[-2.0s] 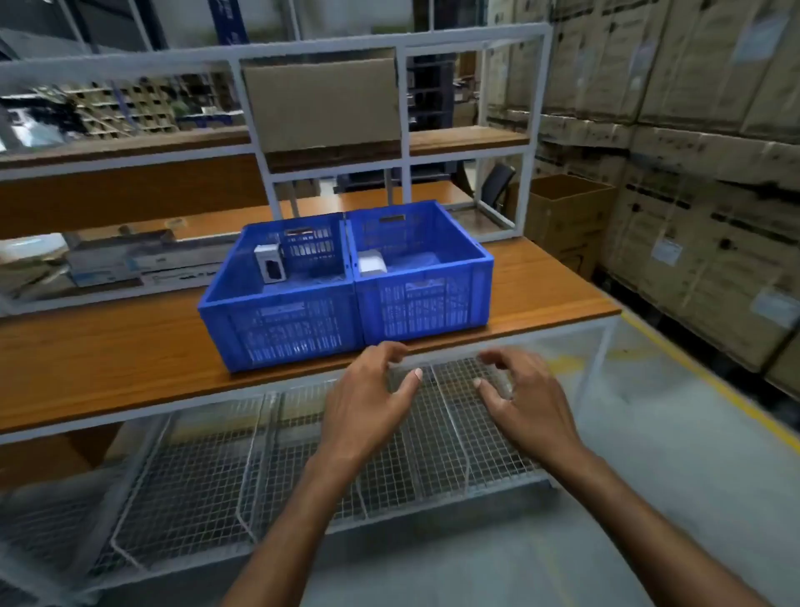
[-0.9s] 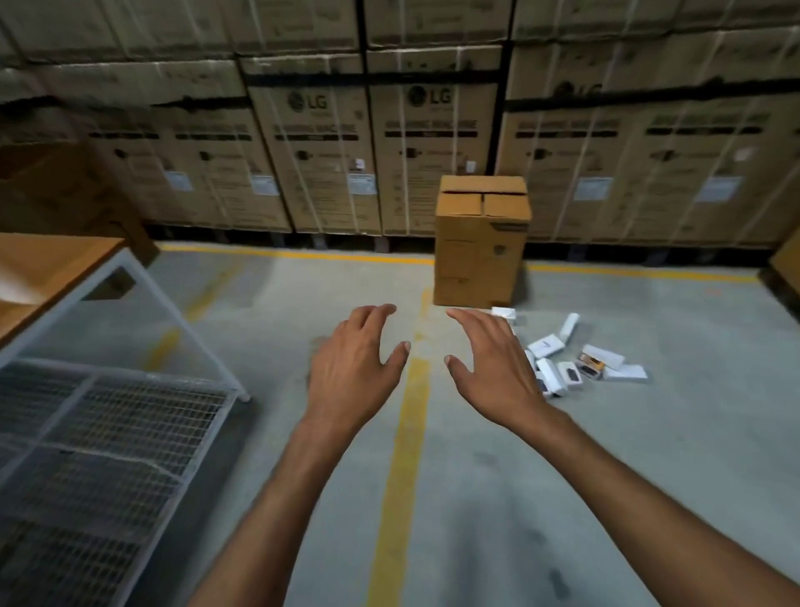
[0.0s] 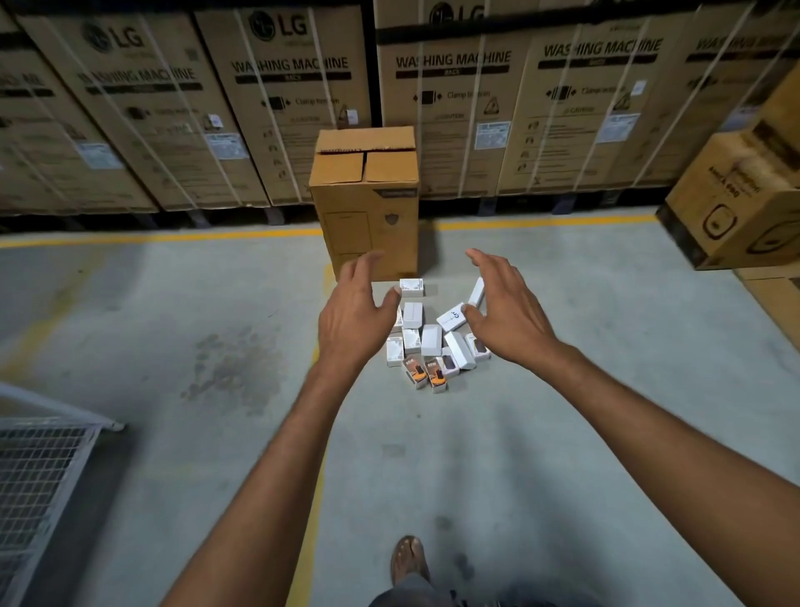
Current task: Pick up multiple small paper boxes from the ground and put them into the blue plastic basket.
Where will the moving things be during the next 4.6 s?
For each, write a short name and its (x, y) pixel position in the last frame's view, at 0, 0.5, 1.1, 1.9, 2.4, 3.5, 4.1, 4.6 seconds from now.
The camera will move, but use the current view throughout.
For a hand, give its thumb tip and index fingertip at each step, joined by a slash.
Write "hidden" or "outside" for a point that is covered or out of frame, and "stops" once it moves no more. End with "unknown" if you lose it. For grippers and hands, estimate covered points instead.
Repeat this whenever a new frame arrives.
brown and white 65W charger box: (415, 372) (415, 372) (415, 372) (423, 380) (411, 388) (372, 365) (365, 367) (362, 378)
brown and white 65W charger box: (436, 374) (436, 374) (436, 374) (437, 377) (431, 379) (396, 353) (384, 356) (386, 373)
left hand: (398, 285)/(380, 251) (413, 286)/(397, 273) (421, 357)/(411, 351) (421, 359)/(413, 355) (412, 375)/(401, 367) (379, 360)/(360, 361) (374, 356)/(367, 361) (389, 365)/(377, 372)
right hand: (470, 308)/(473, 251) (456, 279)/(449, 244) (454, 346)/(446, 327) (429, 373)/(429, 356) (421, 376)/(421, 362) (394, 351)/(398, 337) (389, 348)/(385, 351) (388, 353)/(402, 342)

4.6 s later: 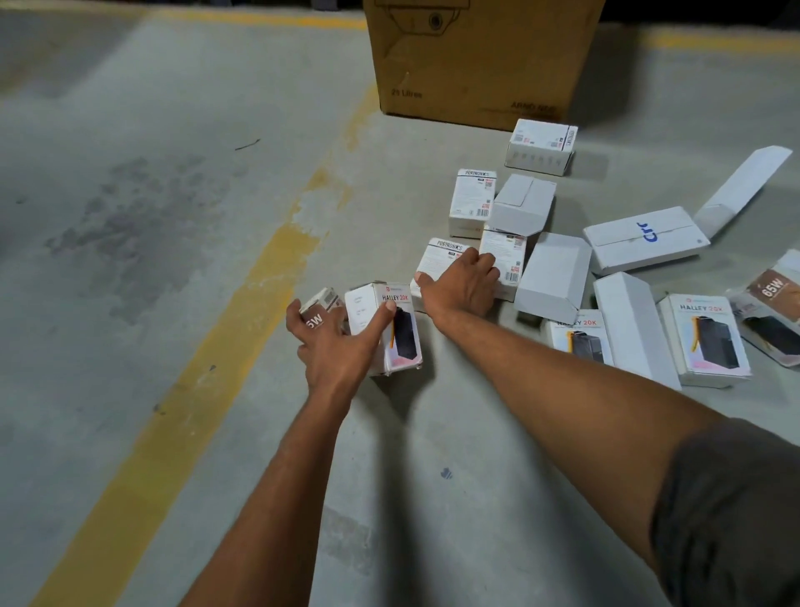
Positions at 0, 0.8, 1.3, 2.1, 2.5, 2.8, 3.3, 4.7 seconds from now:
brown and white 65W charger box: (320, 317) (331, 291) (322, 298) (287, 333) (22, 277) hidden hidden hidden
brown and white 65W charger box: (386, 327) (395, 314) (388, 322) (351, 363) (192, 293) hidden hidden hidden
small white Portronics box: (439, 265) (441, 270) (447, 282) (388, 317) (304, 200) hidden hidden hidden
small white Portronics box: (504, 260) (504, 260) (497, 278) (428, 279) (407, 147) hidden hidden hidden
left hand: (393, 306)/(365, 314) (415, 299)/(373, 307) (409, 310)/(363, 316) (370, 347)/(323, 349) (231, 269)/(177, 318) unknown
right hand: (418, 275)/(467, 261) (433, 288)/(484, 262) (433, 279)/(474, 288) (388, 335)/(415, 313) (293, 244)/(356, 206) unknown

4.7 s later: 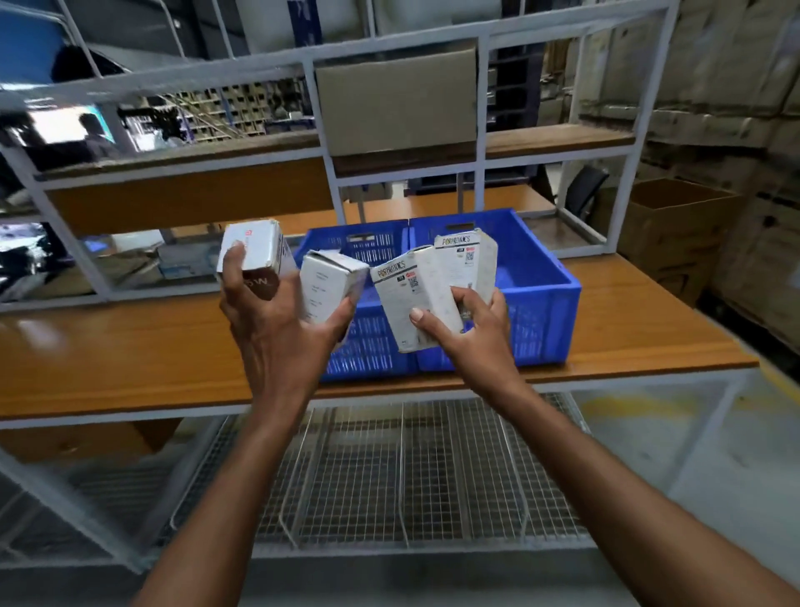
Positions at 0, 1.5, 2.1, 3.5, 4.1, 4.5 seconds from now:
brown and white 65W charger box: (256, 257) (293, 266) (287, 295) hidden hidden hidden
brown and white 65W charger box: (331, 287) (320, 278) (318, 304) hidden hidden hidden
small white Portronics box: (415, 298) (342, 270) (333, 298) hidden hidden hidden
small white Portronics box: (466, 267) (375, 250) (352, 291) hidden hidden hidden
left hand: (351, 293)/(306, 286) (342, 286)/(315, 274) (340, 263)/(340, 253) unknown
right hand: (413, 311)/(435, 295) (337, 285)/(371, 273) (366, 265)/(370, 263) unknown

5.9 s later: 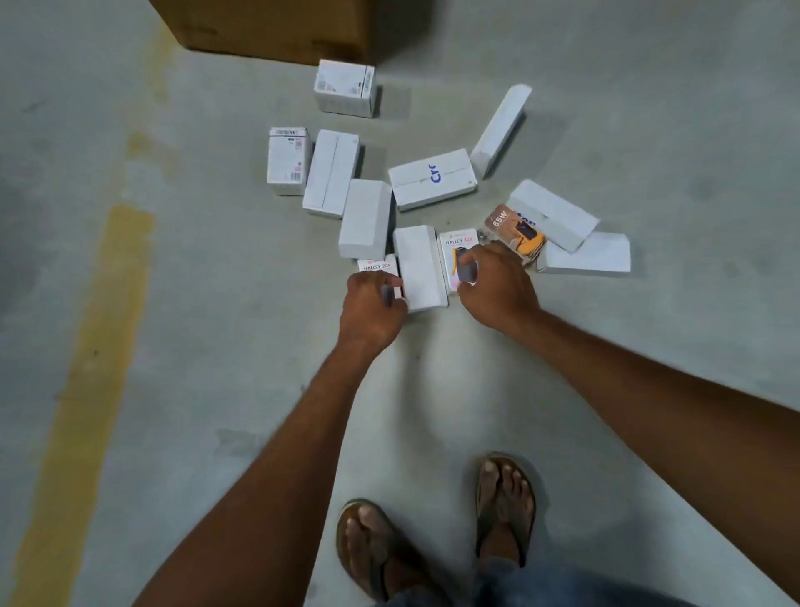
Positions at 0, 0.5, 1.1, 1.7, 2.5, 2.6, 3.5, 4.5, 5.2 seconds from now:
brown and white 65W charger box: (380, 275) (380, 272) (390, 195) (388, 202) (393, 149) (405, 156) (392, 199) (113, 224) (128, 270)
brown and white 65W charger box: (459, 257) (456, 247) (425, 171) (422, 160) (438, 156) (449, 168) (437, 208) (169, 198) (174, 255)
brown and white 65W charger box: (514, 234) (514, 234) (514, 234) (514, 234) hidden hidden (480, 241) (282, 146) (246, 203)
small white Portronics box: (288, 159) (288, 159) (288, 159) (288, 159) (288, 159) (288, 159) (288, 159) (288, 159) (270, 158)
left hand: (403, 303)/(404, 289) (405, 282)/(385, 265) (372, 194)/(365, 191) (392, 186)/(384, 169) (468, 147)/(409, 131) (480, 163)/(421, 139) (458, 208)/(420, 186) (188, 186)/(86, 206) (188, 244)/(155, 239)
right hand: (467, 289)/(463, 268) (442, 268)/(457, 239) (417, 184)/(440, 161) (420, 156)/(440, 140) (479, 172)/(466, 150) (494, 187)/(482, 164) (475, 258)/(490, 231) (259, 150)/(283, 125) (224, 199)/(256, 183)

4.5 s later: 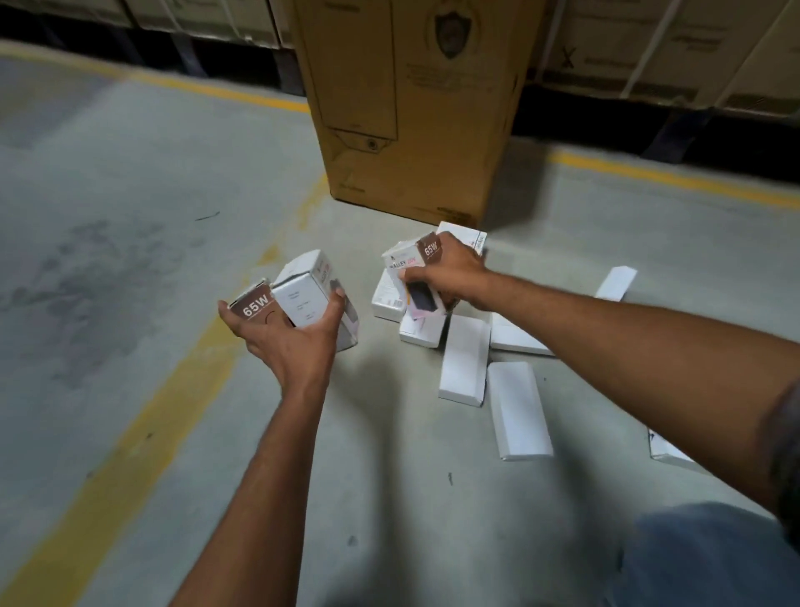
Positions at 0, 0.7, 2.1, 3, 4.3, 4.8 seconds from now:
brown and white 65W charger box: (255, 308) (236, 353) outside hidden hidden hidden
brown and white 65W charger box: (315, 295) (284, 349) outside hidden hidden hidden
brown and white 65W charger box: (416, 273) (350, 317) (68, 222) hidden hidden hidden
small white Portronics box: (389, 297) (380, 284) (171, 125) hidden hidden hidden
left hand: (339, 289)/(241, 288) (305, 341)/(270, 330) outside unknown
right hand: (398, 272)/(420, 257) (336, 308)/(364, 301) (46, 271)/(112, 198) unknown

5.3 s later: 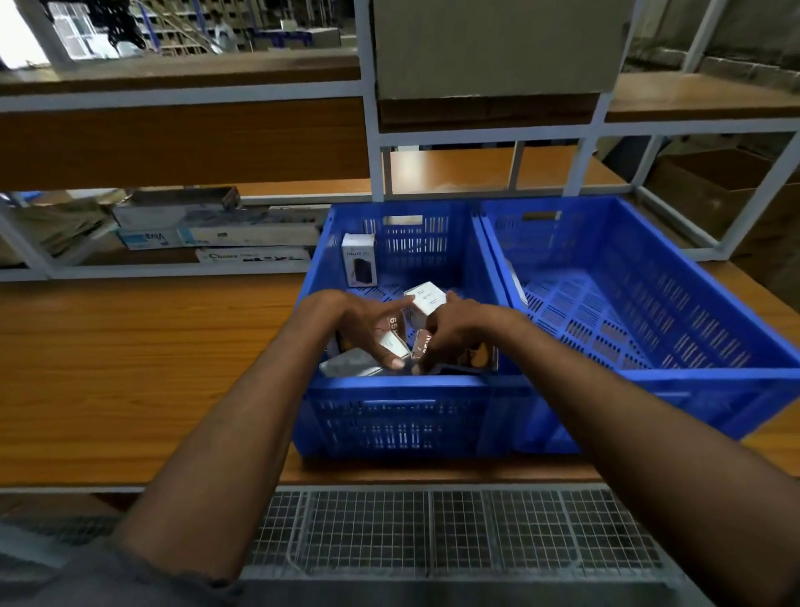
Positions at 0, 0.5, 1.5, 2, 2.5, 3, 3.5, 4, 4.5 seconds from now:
brown and white 65W charger box: (422, 345) (438, 356) hidden hidden hidden hidden hidden hidden hidden
small white Portronics box: (425, 302) (424, 324) hidden hidden hidden hidden hidden hidden hidden
left hand: (402, 370)/(413, 298) (404, 310)/(412, 268) unknown
right hand: (422, 373)/(438, 345) (448, 335)/(450, 312) unknown

